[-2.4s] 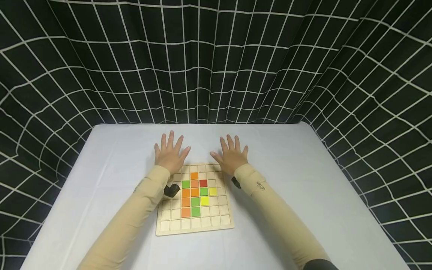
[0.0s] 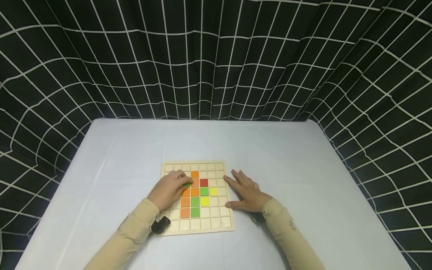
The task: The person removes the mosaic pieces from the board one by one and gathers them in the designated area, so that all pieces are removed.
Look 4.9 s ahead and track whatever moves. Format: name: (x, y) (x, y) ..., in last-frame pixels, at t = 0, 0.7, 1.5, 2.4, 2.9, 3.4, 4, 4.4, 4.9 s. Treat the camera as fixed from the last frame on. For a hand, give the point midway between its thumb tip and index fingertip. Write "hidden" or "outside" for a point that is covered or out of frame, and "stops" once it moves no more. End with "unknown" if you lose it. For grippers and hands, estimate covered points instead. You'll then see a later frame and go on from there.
green square tile: (187, 184) (185, 181) (173, 179) (151, 177) stops
left hand: (195, 186) (191, 183) (181, 179) (159, 177) (160, 176) (177, 165) (204, 172) stops

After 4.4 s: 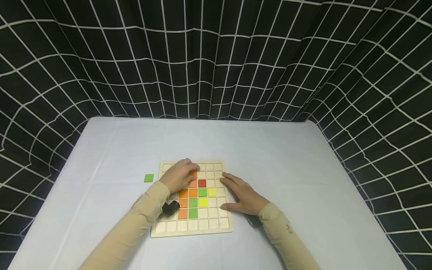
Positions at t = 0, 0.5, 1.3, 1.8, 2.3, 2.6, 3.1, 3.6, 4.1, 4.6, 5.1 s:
orange square tile: (194, 174) (194, 174) (193, 174) (193, 173) (185, 170) (167, 169) (145, 173) (138, 176) stops
left hand: (202, 175) (202, 175) (203, 177) (201, 176) (193, 171) (177, 170) (154, 173) (147, 178) (147, 179) (147, 177) (171, 178)

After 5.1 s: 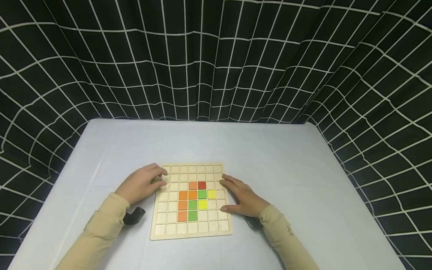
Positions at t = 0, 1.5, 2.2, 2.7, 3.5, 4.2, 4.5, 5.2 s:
orange square tile: (183, 195) (183, 194) (180, 192) (150, 178) (127, 181) stops
left hand: (170, 180) (192, 196) (187, 193) (157, 179) (134, 182) (133, 181) (145, 176) (191, 205)

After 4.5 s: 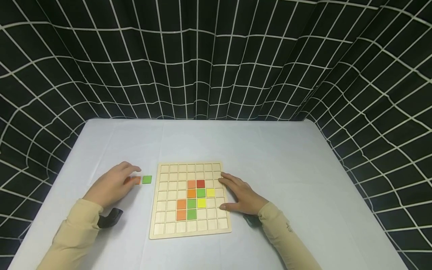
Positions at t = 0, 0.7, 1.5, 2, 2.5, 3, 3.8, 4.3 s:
orange square tile: (182, 204) (182, 204) (182, 205) (182, 205) (182, 204) (158, 184) (112, 179) (113, 180)
left hand: (143, 176) (189, 204) (190, 207) (190, 207) (189, 206) (165, 186) (121, 180) (121, 182)

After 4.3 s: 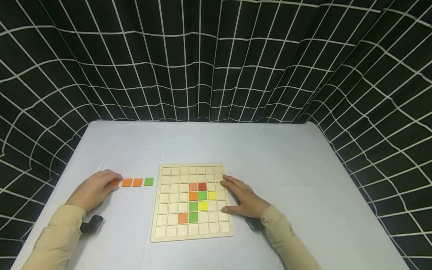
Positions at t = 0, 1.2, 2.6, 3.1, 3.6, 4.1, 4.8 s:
green square tile: (193, 218) (193, 218) (194, 218) (194, 218) (182, 208) (156, 195) (147, 195)
left hand: (123, 184) (169, 191) (202, 222) (201, 222) (190, 208) (163, 196) (153, 199)

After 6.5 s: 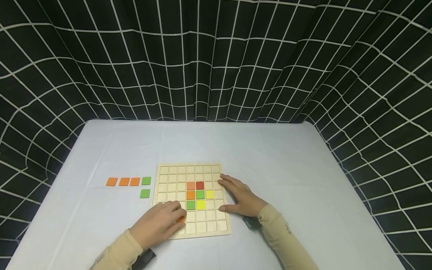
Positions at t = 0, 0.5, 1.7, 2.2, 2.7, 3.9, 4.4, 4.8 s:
orange square tile: (182, 218) (182, 217) (182, 219) (177, 216) (143, 197) (133, 194) (133, 195) hidden
left hand: (189, 221) (191, 217) (191, 219) (186, 216) (152, 197) (139, 195) (138, 195) (157, 194)

